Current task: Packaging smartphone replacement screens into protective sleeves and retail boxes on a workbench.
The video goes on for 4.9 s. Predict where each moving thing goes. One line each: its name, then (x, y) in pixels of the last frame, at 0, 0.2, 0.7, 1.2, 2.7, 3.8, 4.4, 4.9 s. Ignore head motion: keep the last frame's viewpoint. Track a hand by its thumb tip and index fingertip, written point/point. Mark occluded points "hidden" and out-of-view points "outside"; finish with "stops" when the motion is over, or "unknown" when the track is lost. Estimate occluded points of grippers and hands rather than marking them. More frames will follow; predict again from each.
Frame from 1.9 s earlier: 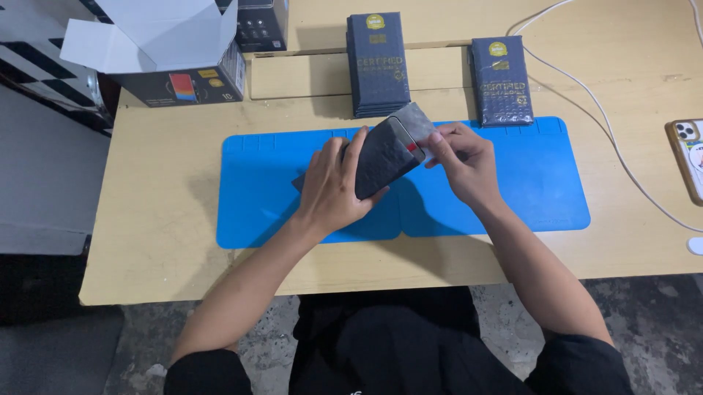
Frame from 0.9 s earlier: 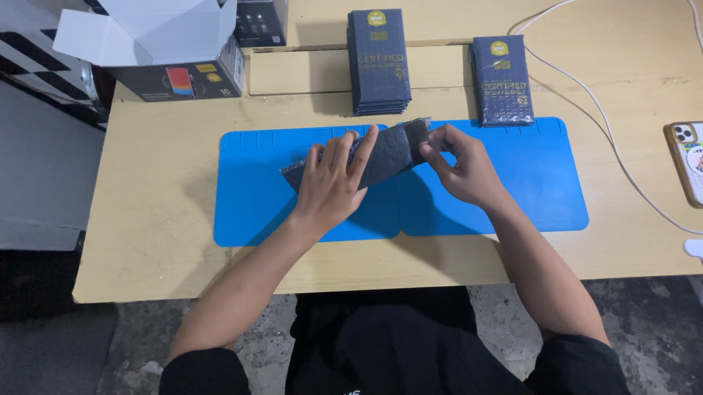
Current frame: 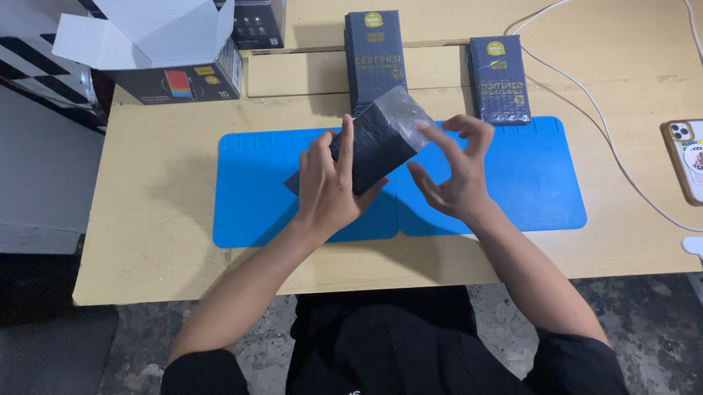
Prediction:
dark bubble sleeve with gold print: (365, 151) (371, 142) (389, 211) (376, 216) (351, 152) (509, 65) (503, 74) (505, 78)
left hand: (387, 178)/(350, 118) (397, 193)/(341, 116) (361, 168)/(376, 145) (359, 158)/(371, 161) (372, 176)/(354, 133) (370, 185)/(377, 145) (367, 178)/(375, 146) (381, 182)/(389, 165)
right hand: (410, 159)/(418, 120) (407, 168)/(435, 108) (418, 161)/(406, 155) (413, 164)/(395, 162) (362, 232)/(368, 149) (483, 103)/(517, 73) (473, 99)/(501, 76) (393, 185)/(387, 180)

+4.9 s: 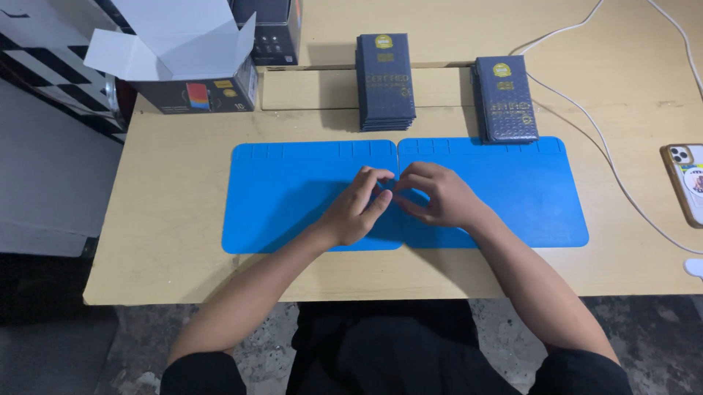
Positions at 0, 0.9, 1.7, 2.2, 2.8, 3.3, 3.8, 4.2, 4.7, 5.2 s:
dark bubble sleeve with gold print: (387, 76) (387, 76) (389, 74) (409, 99) (359, 150) (382, 194) (374, 197) (379, 202) (376, 197) (374, 186)
left hand: (388, 194)/(396, 178) (390, 190)/(391, 185) (389, 188)/(390, 183) (383, 183)/(391, 180) (379, 190)/(326, 123) (405, 244)/(388, 153) (392, 217)/(408, 175) (393, 221)/(415, 182) (388, 211)/(412, 178) (385, 192)/(408, 160)
right hand: (399, 197)/(393, 192) (410, 161)/(421, 119) (404, 135)/(412, 101) (437, 133)/(449, 120) (393, 195)/(383, 171) (438, 181)/(405, 150) (430, 172)/(408, 170) (432, 180)/(404, 185) (421, 175)/(412, 176) (424, 151)/(420, 153)

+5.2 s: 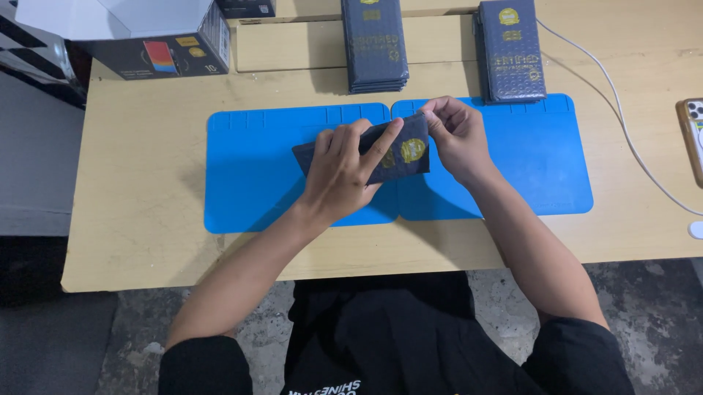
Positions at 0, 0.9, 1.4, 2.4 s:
left hand: (378, 160)/(402, 124) (382, 165)/(386, 125) (373, 152)/(391, 114) (382, 174)/(393, 130)
right hand: (420, 112)/(415, 114) (415, 136)/(379, 145) (412, 128)/(407, 135) (416, 145)/(397, 130)

